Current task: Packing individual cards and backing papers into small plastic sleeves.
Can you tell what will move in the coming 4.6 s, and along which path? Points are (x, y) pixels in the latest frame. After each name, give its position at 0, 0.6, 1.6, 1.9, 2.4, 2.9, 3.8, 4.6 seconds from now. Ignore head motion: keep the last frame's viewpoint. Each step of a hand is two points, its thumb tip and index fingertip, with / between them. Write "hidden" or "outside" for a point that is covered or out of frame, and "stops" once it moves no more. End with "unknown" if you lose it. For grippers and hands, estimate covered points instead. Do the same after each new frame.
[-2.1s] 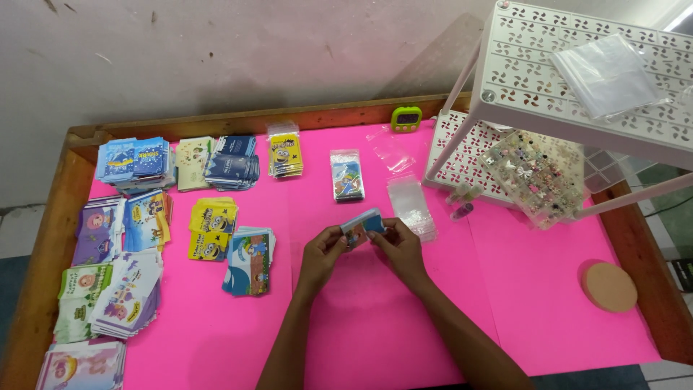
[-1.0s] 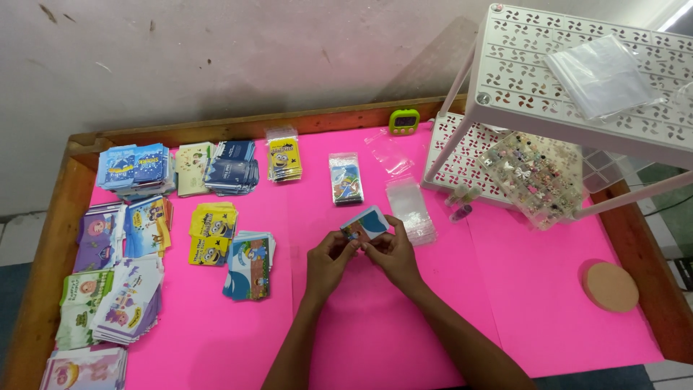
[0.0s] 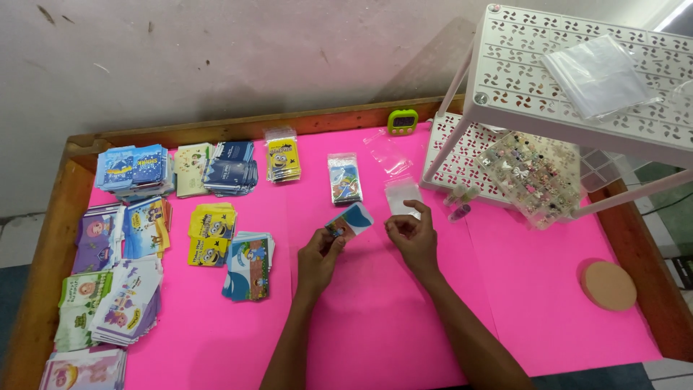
blue cartoon picture card: (350, 223) (366, 235) (353, 262) (340, 256) (358, 241) (356, 258) (335, 246) (364, 229)
left hand: (341, 238)/(340, 238) (356, 243)/(353, 240) (358, 243)/(357, 244) (336, 235)/(336, 235) (378, 264)/(376, 254) (353, 239)/(349, 236) (319, 230)/(322, 231) (347, 236)/(347, 236)
right hand: (391, 226)/(407, 203) (371, 240)/(373, 242) (362, 253)/(360, 255) (359, 255)/(358, 261) (367, 233)/(361, 237) (357, 246)/(354, 245) (369, 247)/(367, 252) (363, 246)/(377, 218)

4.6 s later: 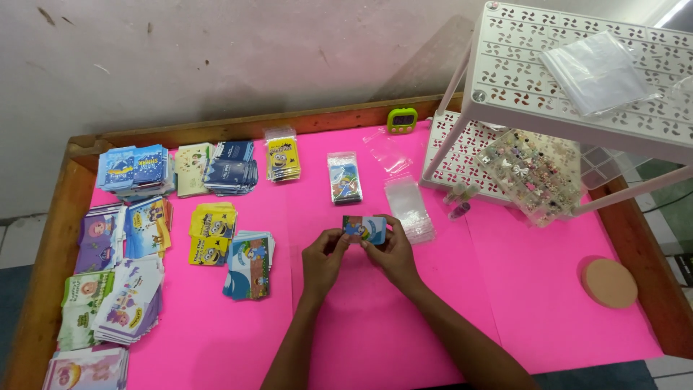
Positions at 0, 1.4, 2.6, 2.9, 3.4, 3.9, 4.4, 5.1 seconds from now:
blue cartoon picture card: (364, 229) (366, 234) (354, 258) (355, 253) stops
small clear plastic sleeve: (388, 153) (388, 153) (388, 153) (388, 153) (377, 161) (343, 236) (315, 214) (300, 227)
left hand: (347, 236)/(347, 235) (348, 240)/(349, 240) (346, 240)/(340, 226) (349, 242)/(340, 232) (342, 239)/(339, 233) (342, 240)/(332, 224) (313, 227)/(309, 223) (307, 225)/(307, 220)
right hand: (363, 245)/(377, 217) (374, 235)/(385, 211) (389, 216)/(385, 211) (371, 184)/(382, 173) (366, 184)/(376, 169) (356, 244)/(357, 244) (362, 233)/(362, 228) (349, 255)/(357, 236)

